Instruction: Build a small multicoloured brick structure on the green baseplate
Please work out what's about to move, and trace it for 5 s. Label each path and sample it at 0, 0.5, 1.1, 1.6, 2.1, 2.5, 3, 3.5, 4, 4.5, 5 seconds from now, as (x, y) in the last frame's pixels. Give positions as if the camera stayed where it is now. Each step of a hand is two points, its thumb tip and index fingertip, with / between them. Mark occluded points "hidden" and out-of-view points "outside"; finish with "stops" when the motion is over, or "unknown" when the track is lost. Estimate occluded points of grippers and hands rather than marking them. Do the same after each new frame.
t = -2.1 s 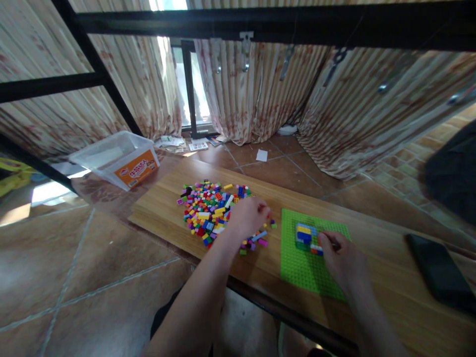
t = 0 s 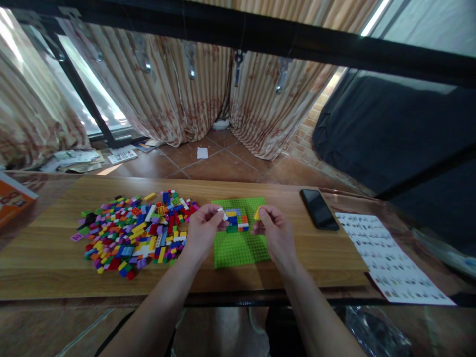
yellow brick: (257, 213) (243, 227) (243, 227) (244, 227) stops
white brick: (222, 213) (224, 230) hidden hidden hidden hidden hidden (227, 225) (235, 224) stops
left hand: (227, 212)/(223, 213) (229, 223)/(231, 226) (235, 227)/(238, 232) (237, 227)/(237, 231) (237, 226)/(237, 231) (236, 226)/(237, 231) (220, 218)/(223, 218) (224, 228)/(229, 220) (230, 227)/(234, 226) (235, 230)/(236, 224) (238, 231)/(236, 223)
right hand: (258, 211)/(256, 213) (250, 228)/(246, 229) (246, 229)/(242, 230) (250, 225)/(249, 225) (247, 224)/(249, 223) (246, 224)/(247, 225) (252, 216)/(251, 225) (255, 212)/(252, 221) (254, 214)/(252, 222) stops

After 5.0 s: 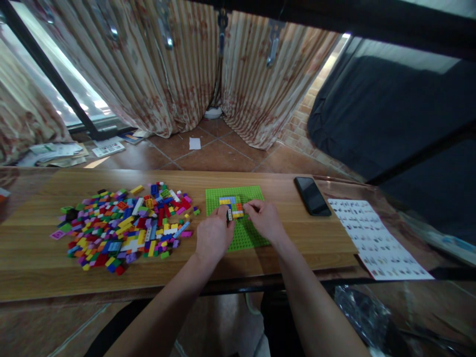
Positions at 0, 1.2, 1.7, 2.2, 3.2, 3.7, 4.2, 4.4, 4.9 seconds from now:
white brick: (230, 214) (231, 214) (229, 217) (230, 216) (220, 208) (228, 211) stops
left hand: (231, 221)/(228, 213) (227, 213)/(231, 214) (228, 220)/(224, 216) (230, 224)/(226, 220) (218, 211)/(215, 210) (225, 214)/(226, 215) (231, 215)/(231, 216) (233, 215)/(232, 216) (226, 219)/(233, 214)

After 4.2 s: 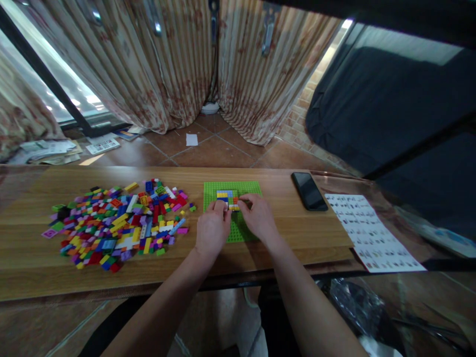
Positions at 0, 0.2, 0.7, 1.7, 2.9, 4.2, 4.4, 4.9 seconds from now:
left hand: (228, 211)/(227, 212) (230, 211)/(228, 212) (223, 216)/(230, 210) (218, 205)/(223, 205) (212, 201)/(217, 197) (160, 183)/(163, 181) (103, 178)/(108, 175) (69, 185)/(74, 183)
right hand: (240, 202)/(237, 202) (239, 202)/(236, 203) (239, 203)/(236, 203) (238, 204)/(237, 204) (226, 198)/(235, 199) (219, 202)/(215, 202) (188, 225)/(183, 226) (174, 228)/(170, 227)

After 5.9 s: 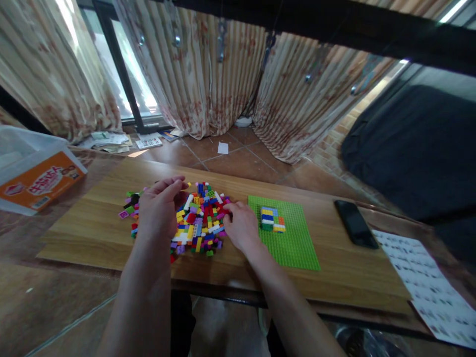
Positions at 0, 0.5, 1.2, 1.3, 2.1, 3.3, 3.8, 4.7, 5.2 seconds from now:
red brick: hidden (225, 213) (270, 223) stops
left hand: (186, 183)/(184, 180) (209, 189)/(206, 187) (256, 221)/(260, 222) (258, 223)/(262, 222) (264, 222)/(265, 222) (253, 205)/(255, 206) (213, 184)/(212, 183) (250, 209)/(253, 211) (272, 219)/(273, 227)
right hand: (228, 214)/(223, 210) (225, 216)/(222, 212) (272, 227)/(267, 222) (270, 227)/(264, 222) (287, 217)/(284, 213) (293, 212)/(290, 208) (235, 246)/(229, 243) (266, 227)/(263, 222) (271, 227)/(267, 223)

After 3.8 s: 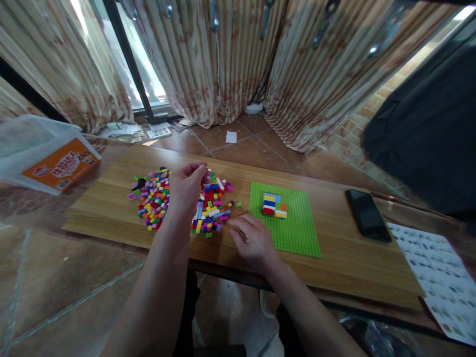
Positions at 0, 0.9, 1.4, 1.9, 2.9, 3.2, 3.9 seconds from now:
small lilac brick: hidden (266, 208) (271, 207) (280, 204) (274, 211) stops
left hand: (210, 168)/(210, 167) (249, 194)/(252, 197) (270, 205)/(270, 212) (257, 198)/(264, 200) (268, 210)/(266, 210) stops
right hand: (232, 229)/(227, 226) (265, 213)/(262, 208) (269, 212)/(265, 209) (281, 208)/(278, 202) (279, 215)/(271, 210) stops

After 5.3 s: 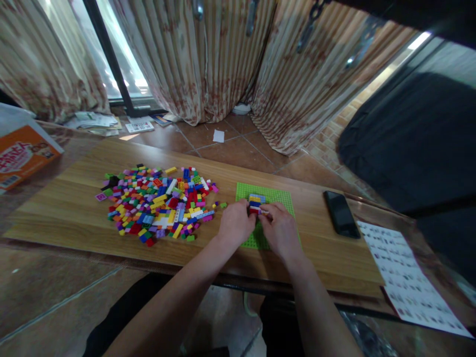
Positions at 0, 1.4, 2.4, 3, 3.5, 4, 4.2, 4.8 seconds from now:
green baseplate with brick structure: (266, 216) (266, 216) (264, 240) stops
small lilac brick: (261, 211) (254, 234) (254, 234) (254, 234) hidden hidden hidden hidden
small black brick: hidden hidden (248, 207) (251, 208) (228, 216) hidden hidden hidden
left hand: (251, 214)/(250, 212) (239, 206)/(242, 203) (250, 207)/(254, 204) (250, 207)/(253, 204) (221, 191)/(225, 190) (178, 193)/(177, 190) (175, 195)/(175, 189) (207, 192)/(207, 187)
right hand: (264, 214)/(257, 210) (279, 196)/(272, 192) (270, 203)/(263, 200) (253, 212)/(247, 211) (230, 217)/(224, 216) (212, 223)/(207, 223) (211, 223)/(207, 222) (226, 209)/(222, 206)

